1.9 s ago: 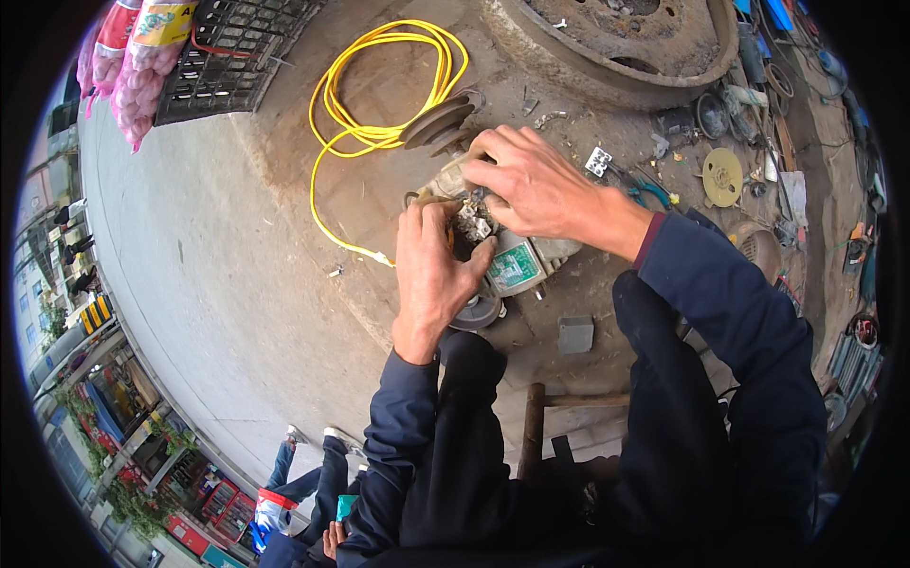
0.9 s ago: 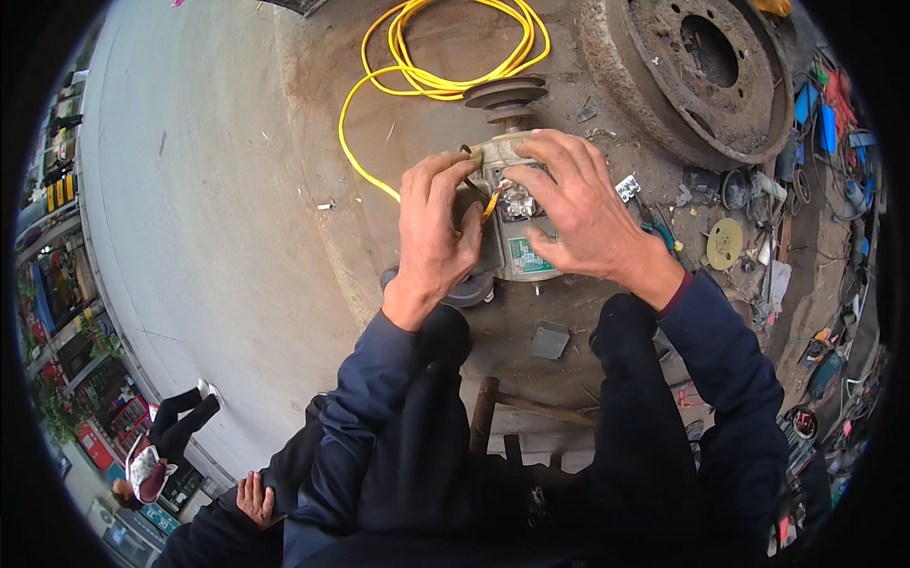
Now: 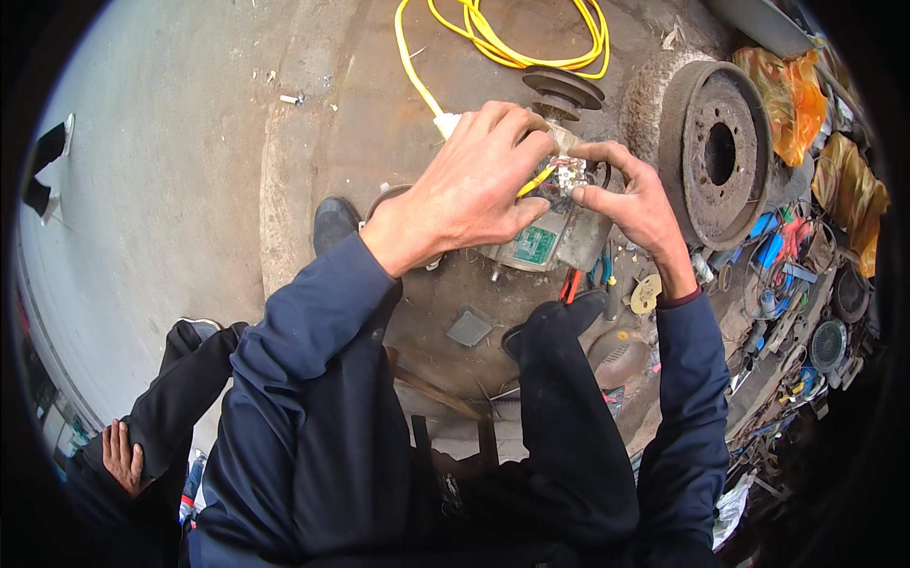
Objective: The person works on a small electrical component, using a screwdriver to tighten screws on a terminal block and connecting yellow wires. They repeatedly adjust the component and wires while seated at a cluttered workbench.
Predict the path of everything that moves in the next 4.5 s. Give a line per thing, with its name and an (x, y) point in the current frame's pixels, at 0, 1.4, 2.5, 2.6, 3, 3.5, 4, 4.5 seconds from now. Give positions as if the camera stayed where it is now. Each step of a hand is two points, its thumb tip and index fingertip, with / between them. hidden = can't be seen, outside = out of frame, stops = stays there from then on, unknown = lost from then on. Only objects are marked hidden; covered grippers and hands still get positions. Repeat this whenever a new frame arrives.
left hand: (524, 185)/(549, 150) (510, 183)/(524, 153) (532, 191)/(543, 174) unknown
right hand: (578, 194)/(576, 154) (610, 182)/(602, 160) (573, 177)/(583, 165) (576, 179)/(592, 172) (580, 157)/(581, 153) (557, 162)/(564, 148) (546, 158)/(556, 155) (561, 162)/(575, 159)

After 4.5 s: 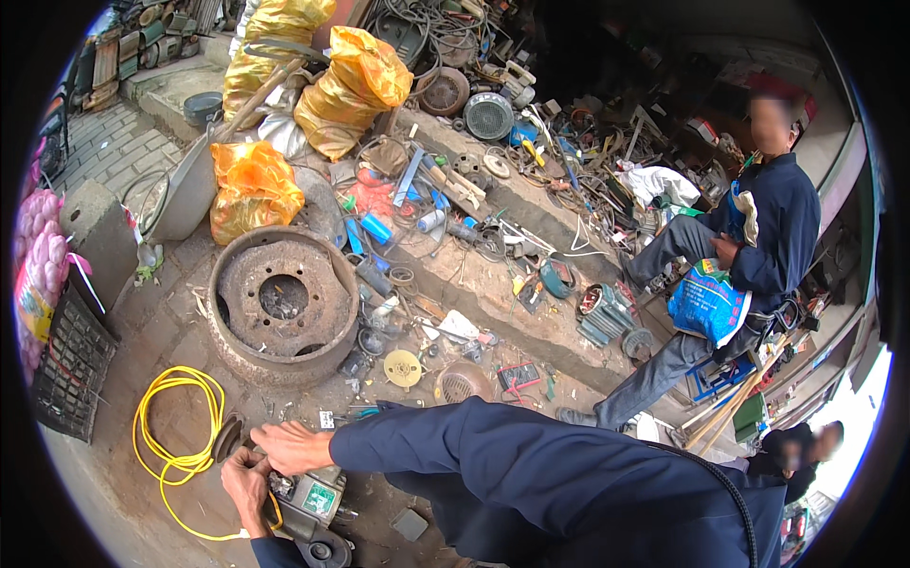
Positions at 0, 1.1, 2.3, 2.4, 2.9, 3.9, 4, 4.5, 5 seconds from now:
left hand: (268, 462)/(259, 465) (272, 458)/(259, 459) (266, 461)/(257, 461) (266, 461)/(258, 461) (260, 467)/(255, 466) (254, 477)/(251, 471) (253, 477)/(251, 470) (242, 482)/(243, 478) (243, 477)/(241, 473)
right hand: (274, 457)/(274, 444) (278, 452)/(268, 442) (270, 455)/(265, 447) (268, 453)/(270, 445) (475, 199)/(473, 204) (518, 194)/(514, 198) (518, 194)/(517, 192) (426, 253)/(419, 238) (263, 455)/(262, 454)

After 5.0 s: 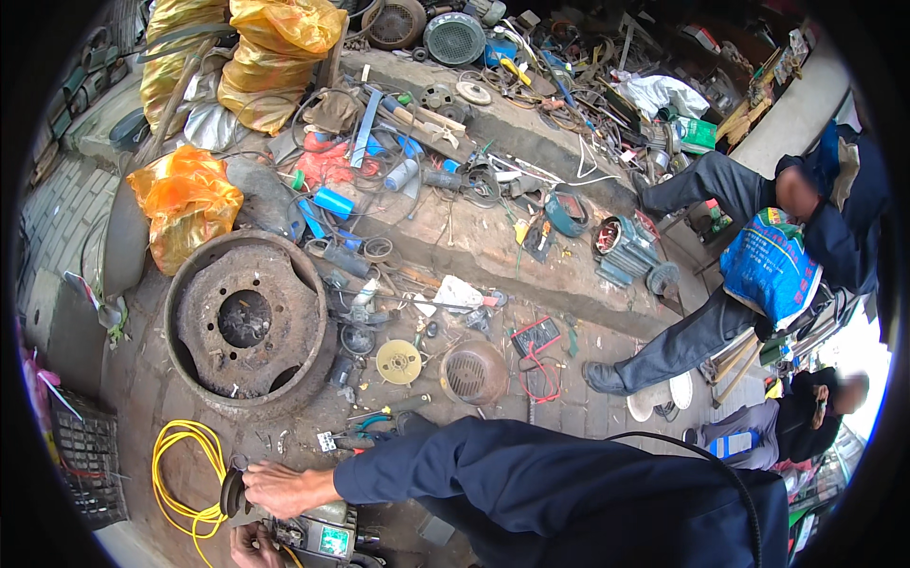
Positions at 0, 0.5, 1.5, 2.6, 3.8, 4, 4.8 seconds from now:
left hand: (259, 528)/(256, 523) (264, 528)/(258, 527) (279, 537)/(272, 534) (305, 544)/(278, 533) stops
right hand: (270, 502)/(269, 500) (272, 517)/(271, 514) (287, 504)/(278, 498) (298, 519)/(281, 516) (300, 519)/(295, 515) (299, 519)/(294, 515) (298, 512)/(289, 511)

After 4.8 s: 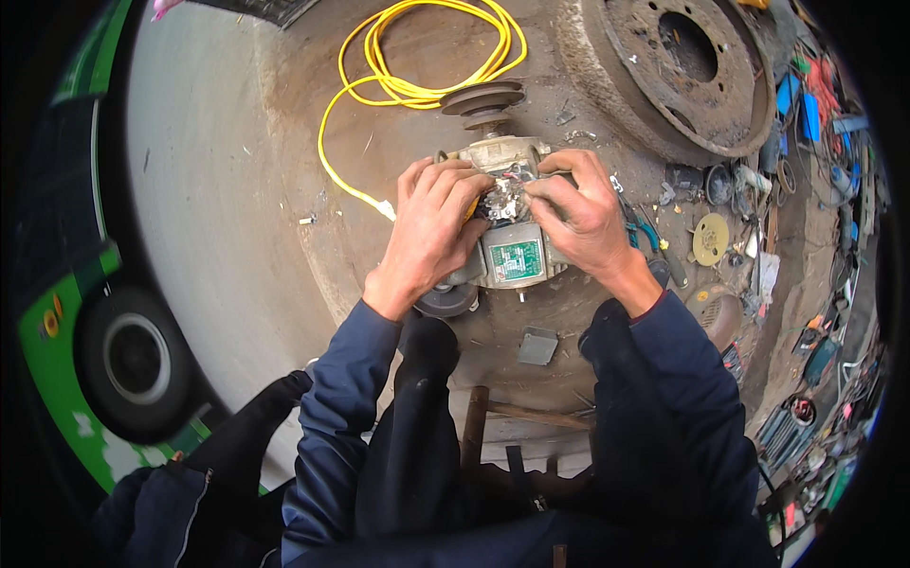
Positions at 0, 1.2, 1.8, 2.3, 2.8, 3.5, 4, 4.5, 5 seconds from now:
small white terminal block: (616, 183) (616, 183) (616, 183) (616, 183) (608, 188) (568, 239) (522, 259) (516, 298) (533, 306)
left hand: (482, 227)/(489, 182) (493, 190)/(488, 178) (476, 202)/(476, 187) (615, 380)/(629, 361) (656, 436)/(695, 414) (587, 275)/(575, 228) (573, 275)/(569, 255) (576, 318)/(566, 293) (563, 324)/(562, 307)
right hand: (537, 200)/(537, 188) (547, 197)/(545, 182) (543, 202)/(541, 180) (657, 174)/(657, 171) (619, 197)/(629, 179) (588, 267)/(622, 224) (681, 343)/(680, 350) (643, 374)/(646, 381) (699, 266)/(707, 292)

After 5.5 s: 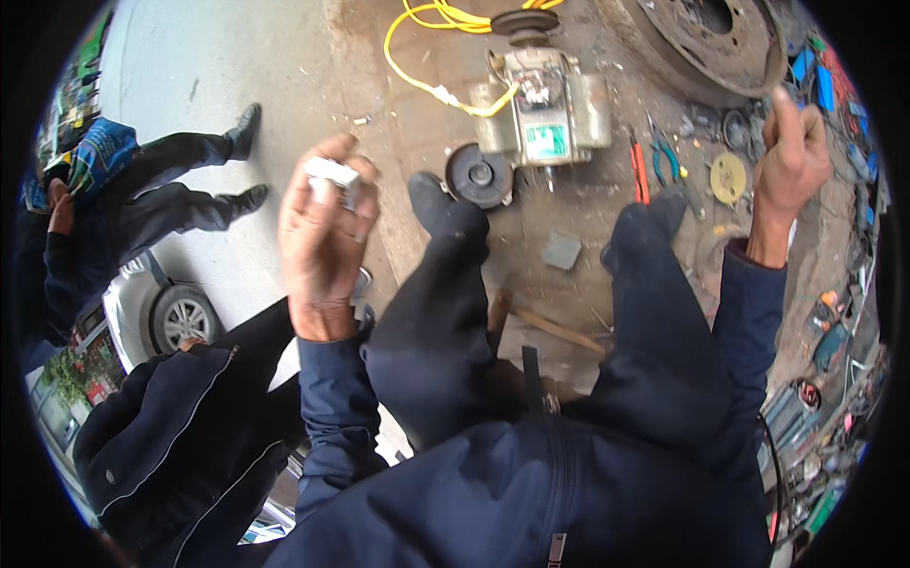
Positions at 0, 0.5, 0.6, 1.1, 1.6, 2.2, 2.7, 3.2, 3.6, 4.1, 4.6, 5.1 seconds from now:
small white terminal block: (333, 180) (414, 207) (386, 179) (391, 94) (447, 137) (421, 205) (469, 178) (412, 62) (439, 88) (446, 118) (443, 121) (425, 118)
screwdriver with grey-green and yellow handle: (685, 176) (685, 176) (685, 176) (685, 176) (685, 176) (685, 176) (715, 115) outside (609, 73) (540, 117) (530, 118) (522, 134)
left hand: (321, 182)/(345, 137) (423, 326)/(462, 153) (409, 228)/(454, 143) (421, 104)/(457, 70) (505, 158)/(528, 114) (436, 199)/(461, 165) (458, 179)/(485, 149) (383, 38)/(431, 31) (420, 65)/(449, 61) (426, 94)/(450, 86) (421, 95)/(446, 90) (404, 95)/(427, 89)

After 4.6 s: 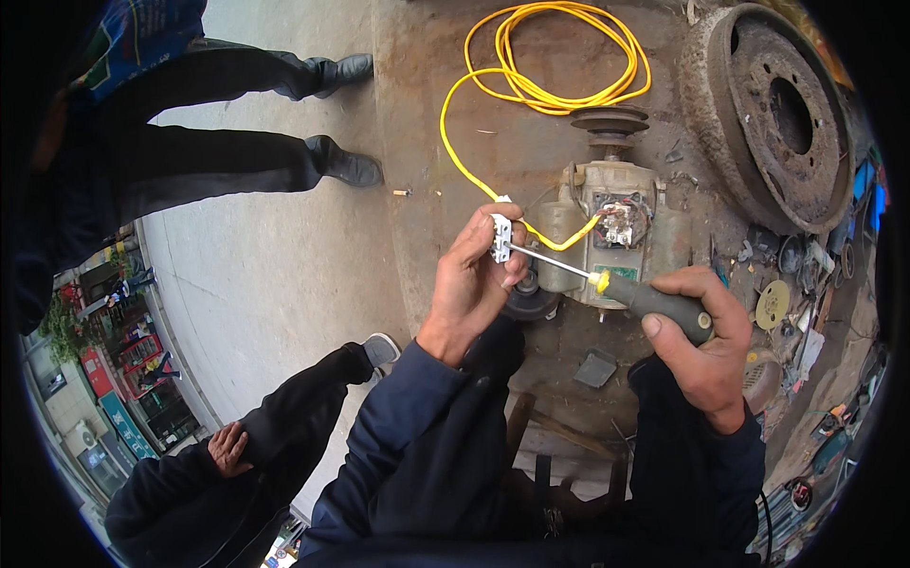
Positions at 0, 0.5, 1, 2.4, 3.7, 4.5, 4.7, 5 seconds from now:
small white terminal block: (500, 237) (480, 232) (483, 236) (514, 250) (516, 250) (513, 246) stops
screwdriver with grey-green and yellow handle: (611, 285) (594, 289) (593, 293) (631, 267) (631, 275) (628, 275) (644, 278) (628, 289)
left hand: (483, 215)/(514, 211) (464, 216)/(491, 206) (461, 217)/(496, 196) (505, 231)/(528, 220) (507, 235)/(532, 225) (499, 230)/(525, 218) (494, 227)/(525, 216) (492, 227)/(527, 217)
right hand: (655, 320)/(663, 285) (652, 291)/(621, 308) (664, 296)/(621, 302) (693, 287)/(703, 248) (691, 295)/(694, 261) (682, 312)/(693, 277) (702, 316)/(713, 283) (685, 321)/(696, 287)

